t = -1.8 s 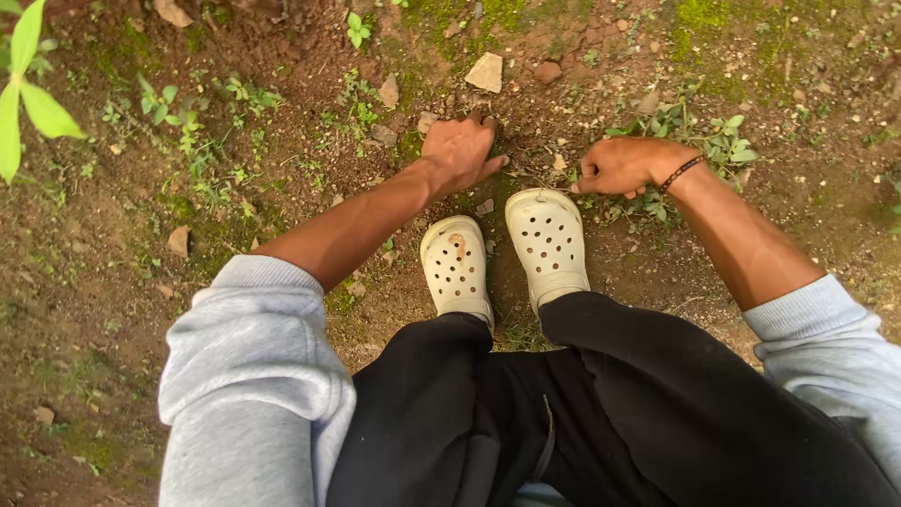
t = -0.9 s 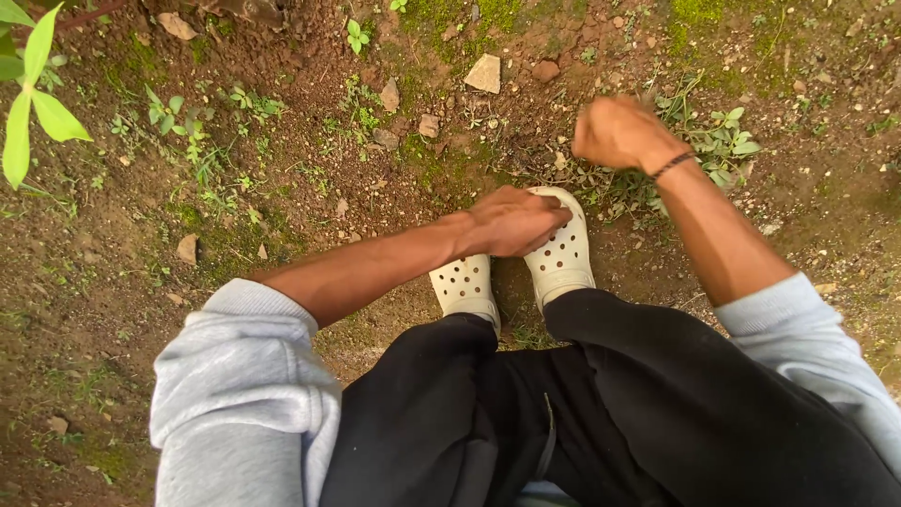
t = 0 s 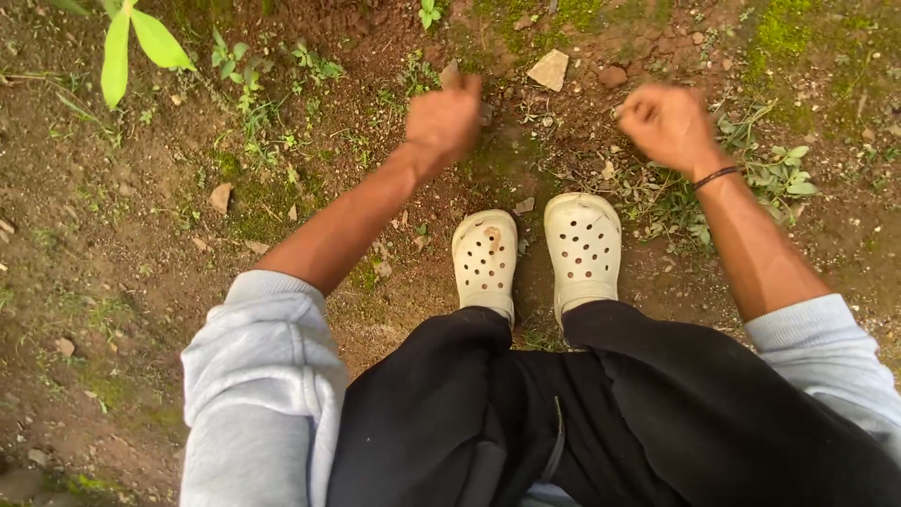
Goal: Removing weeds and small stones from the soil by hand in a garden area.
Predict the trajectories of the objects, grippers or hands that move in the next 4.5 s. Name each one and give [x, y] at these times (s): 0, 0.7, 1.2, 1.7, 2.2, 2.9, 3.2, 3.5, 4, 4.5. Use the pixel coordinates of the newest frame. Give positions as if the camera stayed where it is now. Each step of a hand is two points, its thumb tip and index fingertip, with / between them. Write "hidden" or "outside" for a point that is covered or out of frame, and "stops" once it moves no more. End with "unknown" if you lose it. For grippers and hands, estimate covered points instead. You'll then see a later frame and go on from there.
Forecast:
flat pointed brown stone: [450, 72] [450, 72] [450, 72] [450, 72] [450, 72] [450, 72] [479, 59] [492, 87] stops
left hand: [452, 105]/[463, 86] [446, 117]/[446, 133] [441, 74]/[419, 51] [419, 30]/[417, 78] [497, 129]/[492, 156] [458, 39]/[450, 26] [464, 53]/[460, 47] [509, 165]/[521, 156] [442, 75]/[429, 67] [415, 75]/[418, 103]
right hand: [631, 109]/[631, 122] [556, 181]/[572, 190] [569, 151]/[579, 159] [561, 154]/[569, 165] [560, 155]/[569, 165] [558, 157]/[566, 169] stops

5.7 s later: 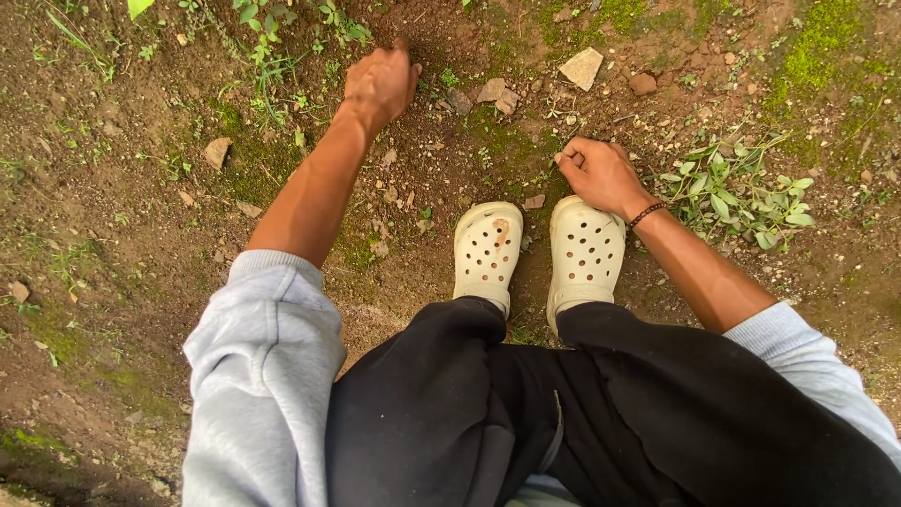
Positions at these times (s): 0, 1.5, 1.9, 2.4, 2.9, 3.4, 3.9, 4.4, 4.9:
bright green seedling: hidden hidden hidden outside [515, 24] [447, 114] [426, 110] [410, 117] [496, 225]
tiny light green sprout: hidden hidden hidden outside outside outside outside [625, 18] [550, 210]
left hand: [409, 59]/[396, 74] [438, 84]/[438, 100] [464, 52]/[453, 57] outside [472, 85]/[471, 99] [435, 157]/[436, 165] [426, 146]/[422, 153] [431, 139]/[429, 156] [489, 227]/[495, 212]
right hand: [558, 158]/[565, 168] [562, 161]/[565, 164] [567, 163]/[572, 173] [574, 164]/[585, 172] outside outside outside [633, 28]/[626, 29] [574, 196]/[549, 189]

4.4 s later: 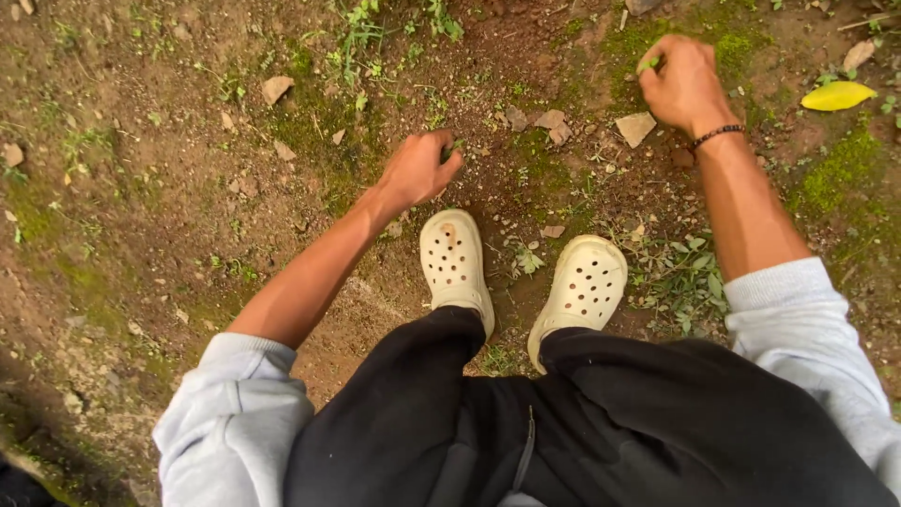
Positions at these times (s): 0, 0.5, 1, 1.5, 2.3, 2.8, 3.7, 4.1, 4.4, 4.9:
flat pointed brown stone: [549, 120] [549, 120] [538, 137] [525, 127] stops
small squarish tan stone: [560, 134] [560, 134] [560, 134] [560, 134] hidden hidden [558, 182] [581, 157] stops
bright green seedling: [450, 148] [516, 230] hidden hidden hidden hidden hidden hidden hidden hidden
tiny light green sprout: [649, 63] [557, 234] hidden hidden hidden hidden hidden hidden hidden hidden
left hand: [452, 153]/[447, 169] [495, 242]/[503, 228] [473, 184]/[463, 179] [464, 180]/[446, 178] [504, 234]/[473, 241] [492, 214]/[482, 226] [483, 211]/[477, 222] [474, 202]/[467, 213] [458, 173]/[457, 183] [390, 40]/[401, 8]
right hand: [655, 72]/[648, 71] [580, 222]/[558, 212] [546, 148]/[550, 139] [575, 206]/[555, 208] [513, 170]/[505, 151] [535, 154]/[533, 144] [547, 193]/[553, 196] [598, 169]/[592, 151] [614, 192]/[626, 191] [675, 200]/[689, 220]

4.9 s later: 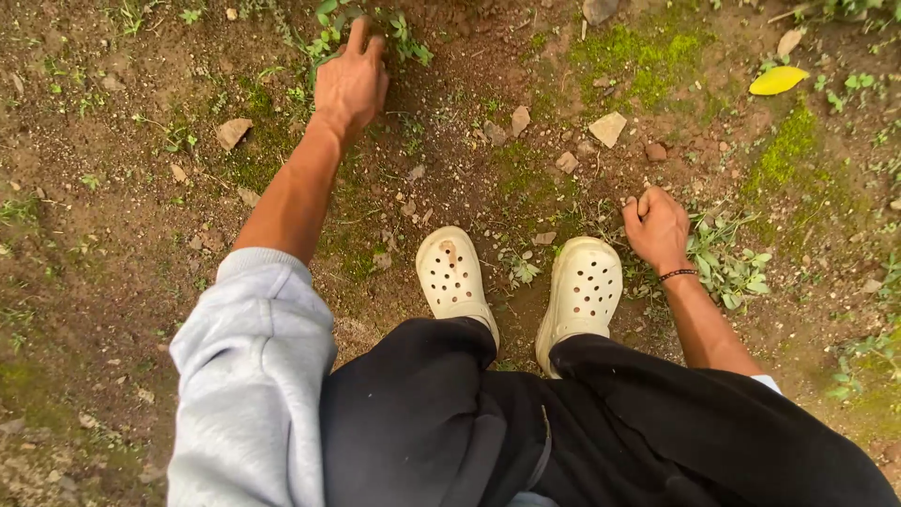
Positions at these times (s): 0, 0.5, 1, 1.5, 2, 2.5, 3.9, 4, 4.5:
broad-leaved weed: [329, 20] [332, 18] [375, 46] [443, 161] [435, 155] stops
small jagged-leaved weed: [408, 42] [408, 42] [408, 42] [408, 42] [408, 42] [408, 42] [396, 18] [402, 22] [397, 65]
left hand: [367, 70]/[376, 43] [361, 55]/[359, 20] [404, 61]/[409, 46] [477, 187]/[491, 152] [439, 217]/[439, 206] [352, 136]/[357, 129] [388, 152]/[394, 164] [411, 162]/[403, 183] [396, 181]/[397, 198]
right hand: [631, 199]/[646, 214] [688, 131]/[707, 149] [547, 165]/[562, 169] [500, 101]/[497, 105] [461, 47]/[461, 47] [456, 37]/[466, 50] [448, 53]/[438, 7] [451, 47]/[442, 16] [461, 81]/[452, 90]

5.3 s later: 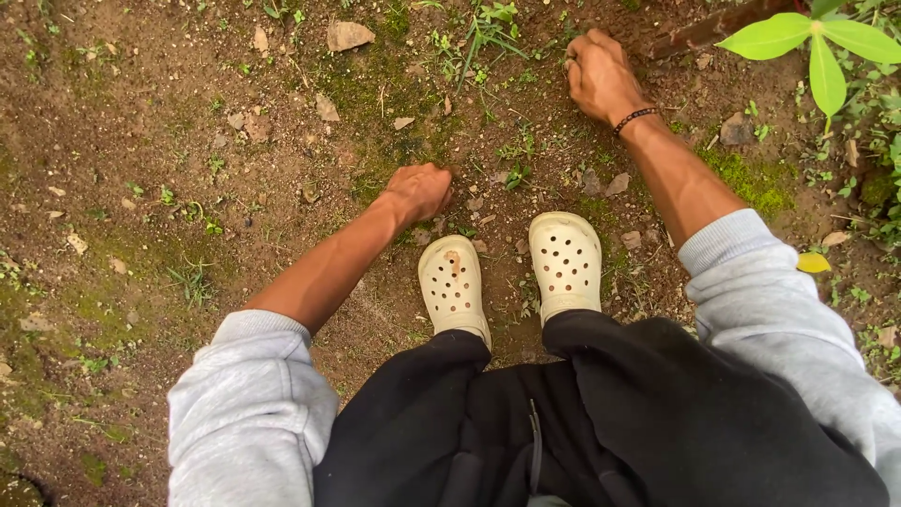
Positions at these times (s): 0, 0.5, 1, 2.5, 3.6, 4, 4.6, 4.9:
left hand: [440, 182]/[431, 198] [439, 189]/[429, 203] [428, 199]/[419, 214] [423, 191]/[416, 203] [426, 186]/[419, 205] [483, 141]/[464, 114] [484, 143]/[470, 155] [487, 201]/[466, 205]
right hand: [579, 65]/[574, 66] [543, 158]/[528, 174] [584, 38]/[586, 15] [541, 44]/[546, 66] [556, 56]/[550, 61] [525, 158]/[537, 160] [539, 94]/[535, 75] [542, 91]/[536, 84]

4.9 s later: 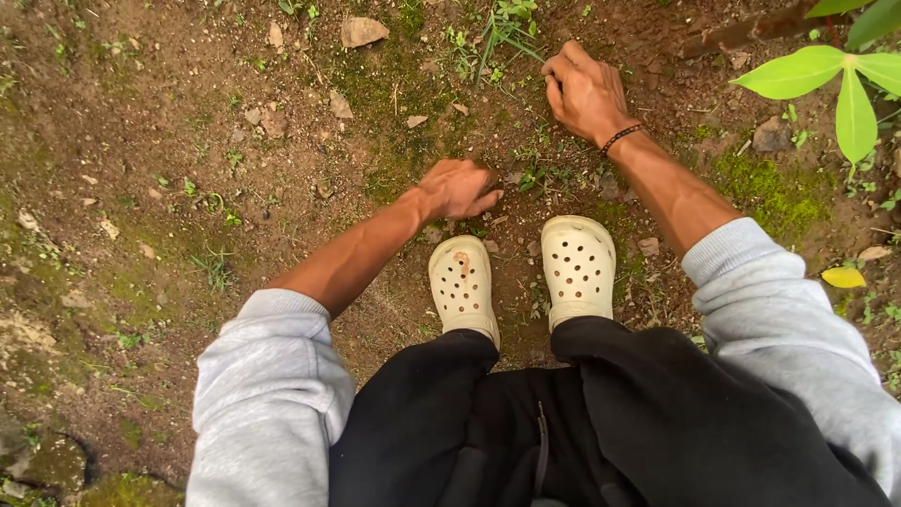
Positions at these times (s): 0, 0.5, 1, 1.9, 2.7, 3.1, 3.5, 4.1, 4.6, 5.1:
long-bladed grass tuft: [501, 32] [501, 32] [501, 32] [501, 32] [514, 35] [527, 33] [522, 37] outside [458, 4] outside
left hand: [495, 193]/[473, 197] [488, 153]/[477, 163] [482, 161]/[477, 167] [456, 64]/[452, 65] [492, 199]/[495, 196] [506, 192]/[490, 179] [533, 114]/[531, 100] [489, 5]/outside [493, 16]/[489, 15] [481, 35]/[494, 38]
right hand: [555, 79]/[549, 72] [563, 119]/[558, 114] [554, 84]/[553, 83] [551, 13]/outside [523, 28]/outside [549, 24]/[551, 7] [552, 150]/[557, 149] [591, 62]/[600, 40] [611, 7]/[606, 0] [610, 6]/[611, 9]

